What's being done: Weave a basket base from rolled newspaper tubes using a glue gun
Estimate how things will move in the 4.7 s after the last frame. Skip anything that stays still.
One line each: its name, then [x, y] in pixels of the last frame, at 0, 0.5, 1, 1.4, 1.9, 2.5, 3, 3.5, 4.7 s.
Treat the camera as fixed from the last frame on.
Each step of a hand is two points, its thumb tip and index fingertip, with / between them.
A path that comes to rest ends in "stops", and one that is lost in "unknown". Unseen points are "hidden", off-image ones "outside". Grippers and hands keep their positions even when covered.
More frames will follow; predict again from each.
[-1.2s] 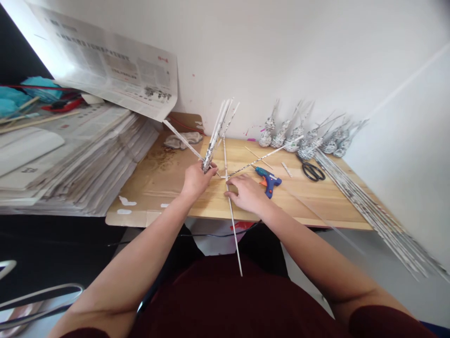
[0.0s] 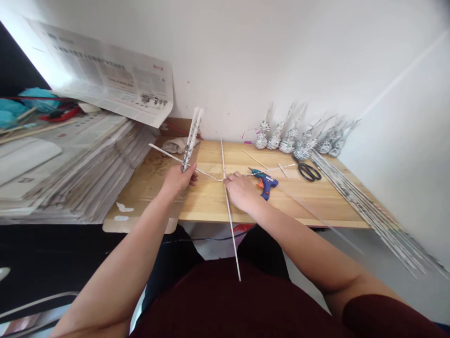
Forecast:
blue hot glue gun: [266, 181] [266, 181] [267, 183] [271, 184] [353, 196] [257, 174] [246, 176] [244, 179] [242, 178]
bunch of rolled newspaper tubes: [191, 141] [215, 160] [215, 162] [211, 159] [208, 160] [203, 158] [198, 154] [199, 155] [193, 157]
left hand: [197, 164]/[196, 176] [205, 178]/[205, 178] [204, 178]/[202, 182] [203, 179]/[202, 180] [203, 180]/[203, 180] [202, 176]/[203, 180] [200, 176]/[202, 179] [201, 176]/[202, 180] [201, 169]/[202, 171]
right hand: [231, 186]/[226, 187] [231, 186]/[223, 185] [260, 189]/[270, 195] [272, 192]/[274, 197] [328, 193]/[333, 195] [250, 184]/[251, 188] [241, 185]/[247, 193] stops

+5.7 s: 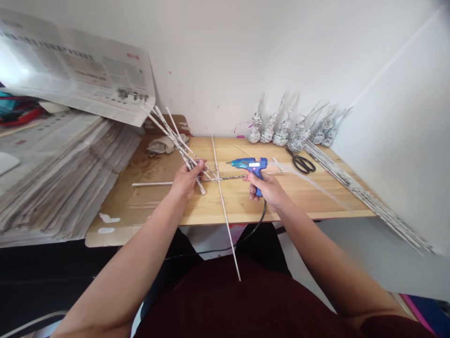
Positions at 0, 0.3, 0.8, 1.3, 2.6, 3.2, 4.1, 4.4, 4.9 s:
blue hot glue gun: [253, 167] [255, 169] [246, 177] [251, 175] [245, 178] [243, 178] [241, 178] stops
bunch of rolled newspaper tubes: [182, 150] [186, 141] [190, 140] [187, 148] [194, 136] [194, 136] [201, 137] [197, 136] [202, 136]
left hand: [207, 161]/[204, 162] [213, 162]/[210, 161] [216, 162]/[212, 162] [209, 159]/[208, 162] [217, 158]/[212, 159] [217, 160]/[214, 160] [216, 163]/[214, 162] stops
right hand: [248, 173]/[248, 181] [250, 173]/[247, 180] [242, 185]/[243, 190] [247, 181]/[245, 186] [242, 188]/[246, 194] [241, 188]/[246, 195] [238, 188]/[244, 194] stops

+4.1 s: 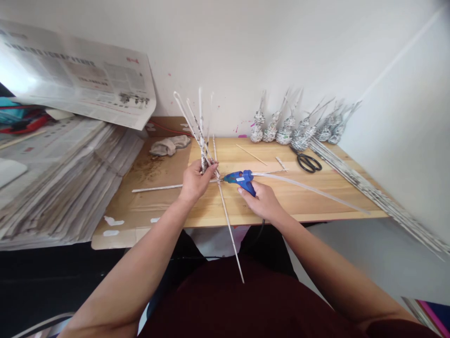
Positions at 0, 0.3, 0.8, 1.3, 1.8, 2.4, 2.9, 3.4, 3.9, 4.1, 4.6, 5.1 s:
bunch of rolled newspaper tubes: [201, 139] [197, 137] [201, 138] [208, 138] [207, 142] [219, 160] [192, 146] [223, 169] [224, 172] stops
rolled newspaper tube: hidden hidden hidden hidden hidden [167, 174] [175, 222] [186, 219] stops
left hand: [217, 165]/[215, 163] [216, 164]/[214, 162] [216, 166]/[215, 164] [217, 167]/[217, 165] [218, 171]/[214, 165] [214, 183]/[215, 182] [187, 175]/[191, 171] [211, 191]/[212, 185] stops
right hand: [240, 189]/[246, 196] [239, 188]/[243, 194] [238, 190]/[244, 196] [236, 189]/[241, 194] [237, 186]/[238, 190] [236, 189]/[239, 191] [235, 190]/[239, 191] [238, 187]/[244, 194] stops

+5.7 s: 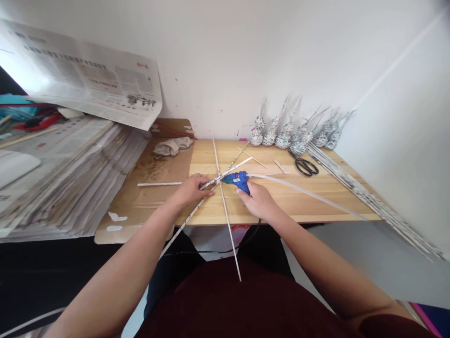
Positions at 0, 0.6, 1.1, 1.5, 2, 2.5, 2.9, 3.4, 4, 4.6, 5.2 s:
blue hot glue gun: [238, 180] [239, 178] [239, 177] [237, 177] [237, 177] [238, 177] [237, 177] [236, 177] [235, 177] [234, 176] [259, 168]
bunch of rolled newspaper tubes: [225, 175] [224, 173] [224, 174] [223, 173] [223, 173] [222, 171] [199, 150] [211, 160] [211, 161] [212, 161] [206, 151]
left hand: [214, 193]/[216, 185] [213, 193]/[215, 186] [213, 193]/[214, 187] [214, 194]/[213, 187] [213, 194]/[213, 187] [215, 191]/[214, 185] [199, 161]/[203, 170] [214, 192]/[204, 184] [214, 193]/[204, 184] [214, 194]/[206, 184] [208, 162]/[210, 166]
right hand: [238, 188]/[241, 192] [238, 187]/[240, 187] [238, 186]/[241, 186] [237, 184]/[240, 187] [237, 185]/[240, 187] [238, 184]/[242, 186] [237, 185]/[240, 186] [236, 184]/[241, 186] [235, 184]/[240, 187] [234, 185]/[238, 187] [249, 176]/[250, 179]

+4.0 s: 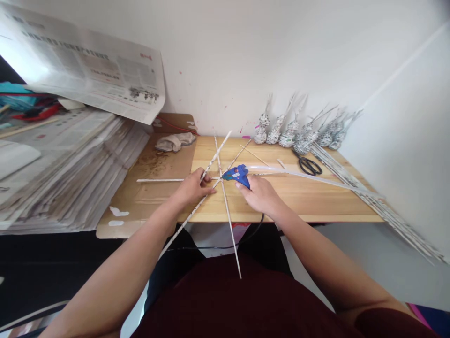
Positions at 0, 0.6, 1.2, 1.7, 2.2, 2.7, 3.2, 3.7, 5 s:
blue hot glue gun: [238, 175] [237, 174] [263, 167] [272, 160] [275, 153] [268, 152] [266, 154] [266, 156] [280, 165]
bunch of rolled newspaper tubes: [214, 158] [215, 158] [210, 148] hidden hidden hidden hidden hidden hidden
rolled newspaper tube: hidden hidden hidden [221, 124] [194, 135] [189, 139] [191, 140] [189, 146] [188, 161]
rolled newspaper tube: hidden hidden hidden [277, 165] [277, 157] [270, 158] [267, 159] [267, 162] [272, 174]
left hand: [216, 191]/[207, 182] [217, 192]/[209, 181] [212, 159]/[213, 163] [231, 158]/[235, 168] [224, 164]/[221, 161] [212, 161]/[211, 158] [216, 163]/[212, 160] [212, 168]/[207, 172] [216, 181]/[226, 173]
right hand: [238, 182]/[243, 185] [237, 183]/[241, 185] [253, 175]/[254, 177] [253, 168]/[259, 166] [255, 159]/[261, 158] [249, 159]/[255, 158] [247, 160]/[253, 160] [247, 163]/[252, 164] [262, 169]/[267, 169]

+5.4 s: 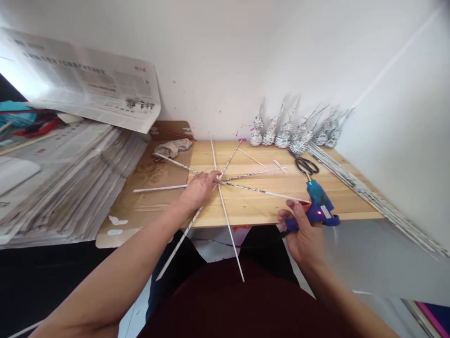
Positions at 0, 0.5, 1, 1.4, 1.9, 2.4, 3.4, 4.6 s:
blue hot glue gun: [318, 207] [320, 234] [307, 226] [299, 222] [309, 225] [305, 222] [303, 224] [302, 227]
crossed newspaper tube frame: [218, 181] [218, 181] [218, 181] [218, 181] [218, 181] [219, 180] [225, 171] [234, 175]
rolled newspaper tube: [188, 229] [188, 229] [188, 229] [188, 229] [188, 229] [188, 228] [171, 185] [201, 208]
rolled newspaper tube: [186, 166] [186, 166] [186, 166] [186, 166] [186, 166] [188, 169] [193, 162] [206, 160]
rolled newspaper tube: [263, 192] [263, 192] [263, 192] [263, 192] [263, 192] [264, 193] [273, 189] [277, 195]
left hand: [215, 184]/[222, 176] [213, 182]/[222, 171] [210, 187]/[223, 171] [213, 185]/[221, 175] [218, 183]/[223, 167] [218, 187]/[222, 175] [222, 173]/[227, 165] [225, 181]/[230, 172]
right hand: [295, 204]/[300, 200] [303, 226]/[303, 227] [290, 223]/[292, 223] [285, 220]/[284, 221] [294, 222]/[293, 224] [291, 221]/[291, 222] [289, 226]/[289, 225] [289, 229]/[287, 230]

